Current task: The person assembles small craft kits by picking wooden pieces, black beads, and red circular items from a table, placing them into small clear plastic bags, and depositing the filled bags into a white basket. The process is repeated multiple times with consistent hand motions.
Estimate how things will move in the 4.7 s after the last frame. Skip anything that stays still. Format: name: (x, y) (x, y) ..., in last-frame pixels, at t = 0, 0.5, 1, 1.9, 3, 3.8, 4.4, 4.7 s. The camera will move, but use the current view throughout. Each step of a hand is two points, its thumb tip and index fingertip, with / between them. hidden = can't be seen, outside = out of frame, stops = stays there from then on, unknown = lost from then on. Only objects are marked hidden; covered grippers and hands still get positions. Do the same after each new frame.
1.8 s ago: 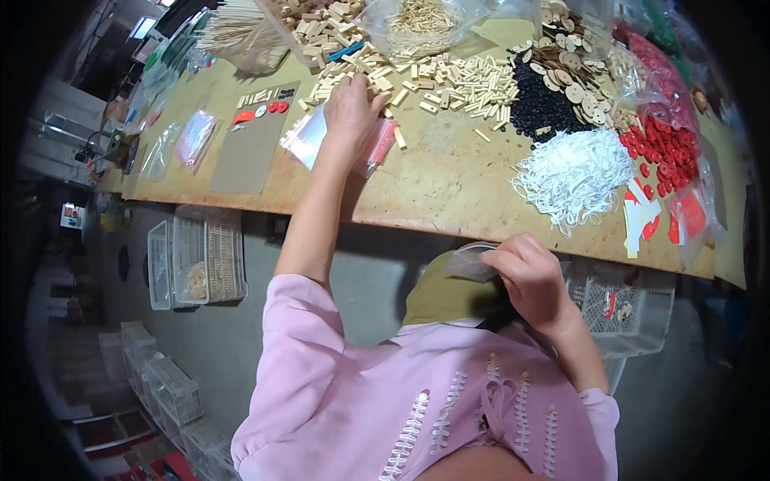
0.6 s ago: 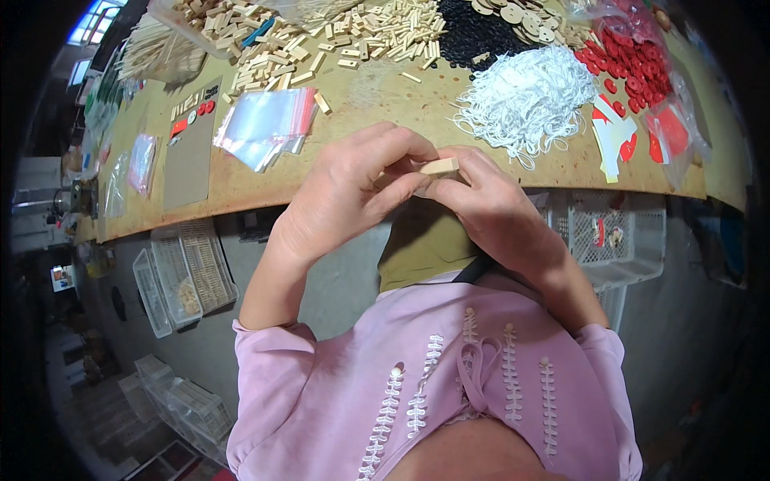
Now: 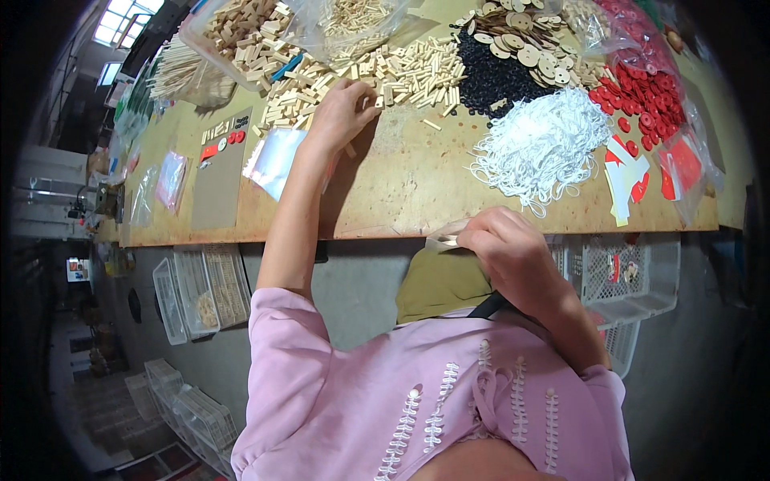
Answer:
small clear zip bag: (446, 238) (457, 229) (458, 236) (476, 228) (487, 231) (510, 232) (509, 238) (506, 239)
handful of black beads: hidden hidden hidden hidden hidden (464, 63) (468, 78) (466, 80)
left hand: (373, 110)/(369, 94) (448, 228)/(466, 207) (424, 94)/(413, 83) (417, 73)/(411, 80) (487, 110)/(478, 98) (466, 52)/(468, 58) (443, 57)/(480, 68) (448, 66)/(476, 70)
right hand: (482, 245)/(468, 240) (469, 242)/(454, 235) (478, 253)/(471, 247) (495, 241)/(490, 231) (503, 246)/(500, 234) (523, 249)/(523, 239) stops

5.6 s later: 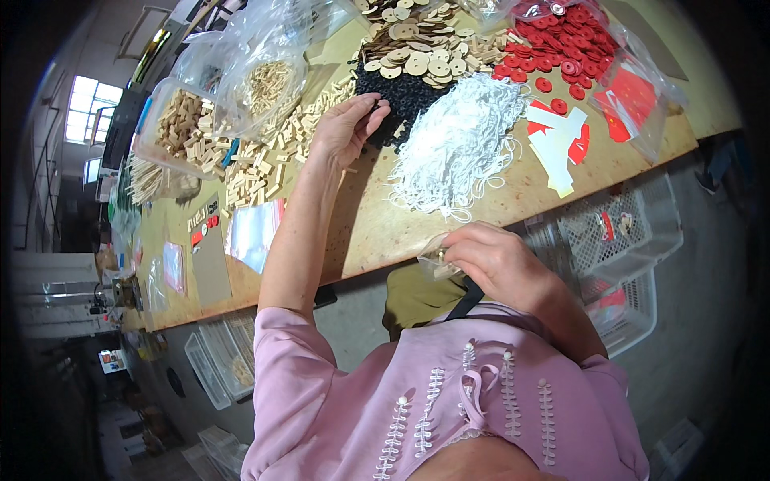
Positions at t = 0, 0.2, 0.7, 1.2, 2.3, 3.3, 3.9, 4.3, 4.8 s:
small clear zip bag: (438, 256) (439, 256) (440, 253) (456, 245) (476, 247) (534, 217) (564, 128) (554, 125) (540, 130)
handful of black beads: (378, 105) (379, 104) (370, 121) (424, 206) hidden hidden hidden hidden hidden
left hand: (366, 97)/(377, 95) (368, 97)/(380, 95) (365, 106)/(383, 105) (388, 161)/(445, 191) (456, 198)/(465, 201) (537, 181)/(542, 171) (477, 64)/(475, 57) (475, 56)/(471, 55) (471, 64)/(474, 57)
right hand: (458, 262)/(452, 258) (459, 263)/(455, 258) (462, 259)/(458, 255) (474, 263)/(467, 254) (493, 272)/(486, 262) (545, 237)/(545, 227) (588, 149)/(583, 138) (570, 137)/(570, 128) (560, 141)/(554, 132)

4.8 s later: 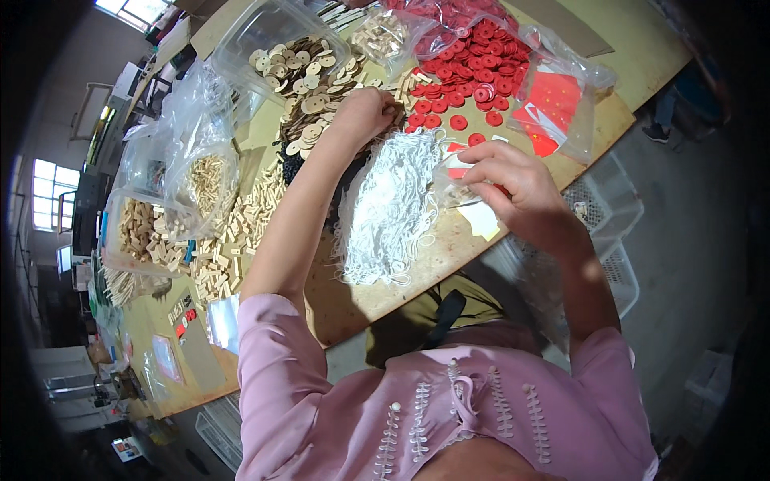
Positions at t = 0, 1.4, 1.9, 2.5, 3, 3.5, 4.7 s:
handful of short wooden pegs: hidden (360, 82) (393, 89) (361, 85) (366, 85) (363, 94) hidden
left hand: (387, 115)/(389, 106) (365, 88)/(368, 82) (397, 101)/(383, 89) (340, 69)/(369, 73) (367, 81)/(374, 73) (342, 68)/(375, 73) (360, 69)/(389, 64)
right hand: (477, 186)/(470, 180) (471, 189)/(466, 184) (475, 196)/(467, 191) (474, 197)/(470, 193) (474, 198)/(469, 195) (477, 200)/(472, 194) (486, 196)/(481, 191)

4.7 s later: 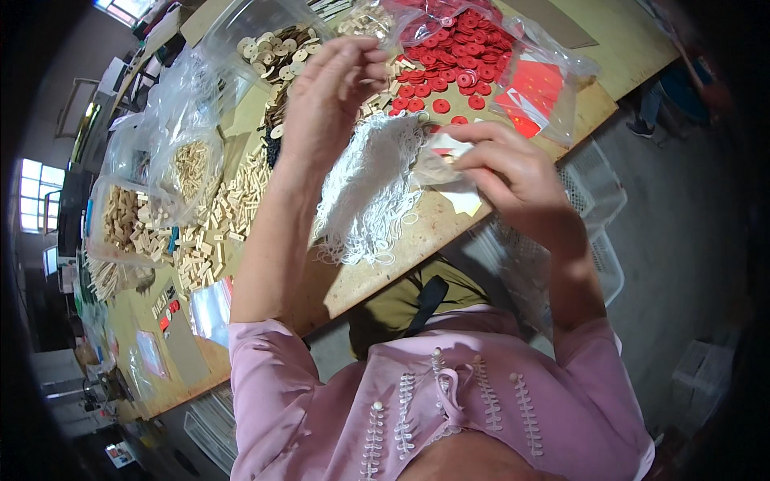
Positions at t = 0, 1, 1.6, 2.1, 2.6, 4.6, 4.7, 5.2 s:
small clear zip bag: (438, 162) (462, 177) (445, 183) (423, 204) (427, 201) (406, 278) (406, 279) (414, 293)
red plastic wheels: hidden (484, 87) (458, 162) (419, 204) (423, 191) (399, 285) (401, 286) hidden
white string: hidden hidden hidden hidden (323, 219) (369, 271) stops
red flag sticker: hidden hidden hidden hidden hidden (446, 230) (439, 242) (423, 294)
left hand: (348, 49)/(376, 45) (479, 107)/(480, 97) (454, 157)/(463, 132) (368, 139)/(375, 127) (321, 223)/(321, 211) (404, 307)/(399, 300) (405, 308)/(400, 301) (415, 310)/(403, 304)
right hand: (469, 171)/(464, 166) (486, 183)/(482, 178) (467, 181)/(461, 176) (447, 198)/(439, 192) (443, 175)/(439, 171) (493, 198)/(483, 186) (485, 208)/(474, 198) (433, 283)/(419, 282)

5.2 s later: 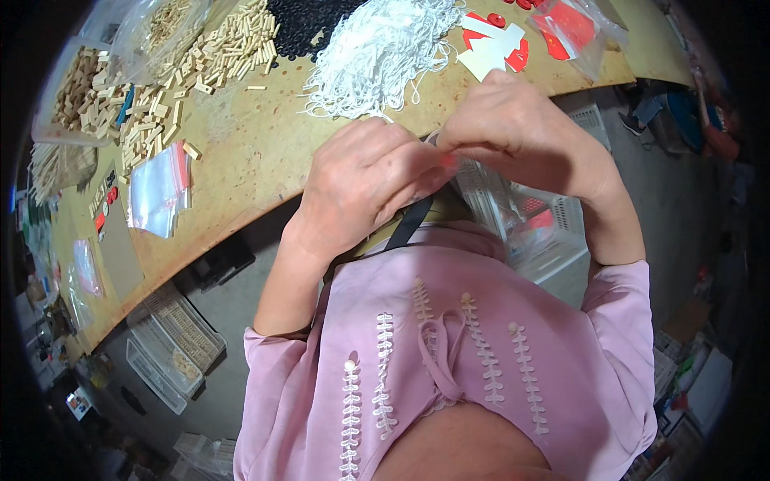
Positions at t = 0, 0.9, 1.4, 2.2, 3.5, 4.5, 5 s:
small clear zip bag: (440, 154) (439, 175) (401, 169) (394, 190) (398, 185) (558, 150) (550, 151)
white string: (384, 118) (384, 204) (403, 184) (395, 190) (420, 189) hidden hidden
red flag sticker: (448, 160) (439, 178) hidden hidden (405, 190) (569, 154) hidden
left hand: (438, 176)/(429, 162) (379, 216)/(369, 216) (400, 180)/(394, 166) (397, 218)/(378, 188) (369, 183)/(371, 179) (401, 207)/(397, 205) (163, 177)/(156, 189)
right hand: (462, 148)/(447, 142) (462, 196)/(452, 188) (416, 208)/(412, 206) (410, 210)/(411, 199) (427, 163)/(418, 156) (585, 153)/(581, 141) (466, 156)/(458, 151)

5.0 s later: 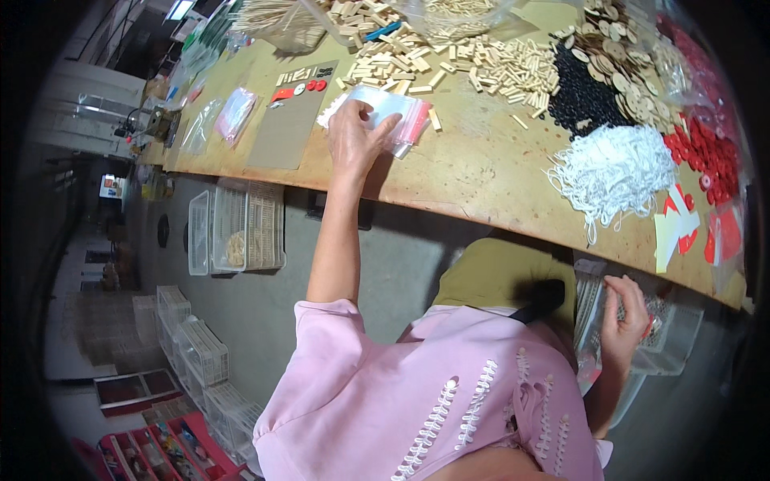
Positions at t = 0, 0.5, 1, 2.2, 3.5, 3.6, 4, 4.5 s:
small clear zip bag: (387, 114) (376, 119) (551, 256) (547, 257) (515, 278) (520, 270) (521, 245) (519, 229)
rectangular wooden blocks: (434, 119) (434, 119) (434, 119) (434, 119) (446, 115) (439, 82) (439, 76) (526, 204)
left hand: (387, 113)/(371, 116) (370, 115)/(374, 120) (537, 255)/(528, 249) (535, 259)/(529, 259) (433, 113)/(437, 108) (438, 93)/(436, 85) (445, 85)/(439, 83) (517, 213)/(519, 196)
right hand: (613, 290)/(611, 282) (577, 276)/(572, 268) (552, 260)/(539, 260) (546, 257)/(545, 267) (541, 281)/(536, 272) (542, 280)/(538, 271) (547, 254)/(544, 250) (545, 248)/(535, 234)

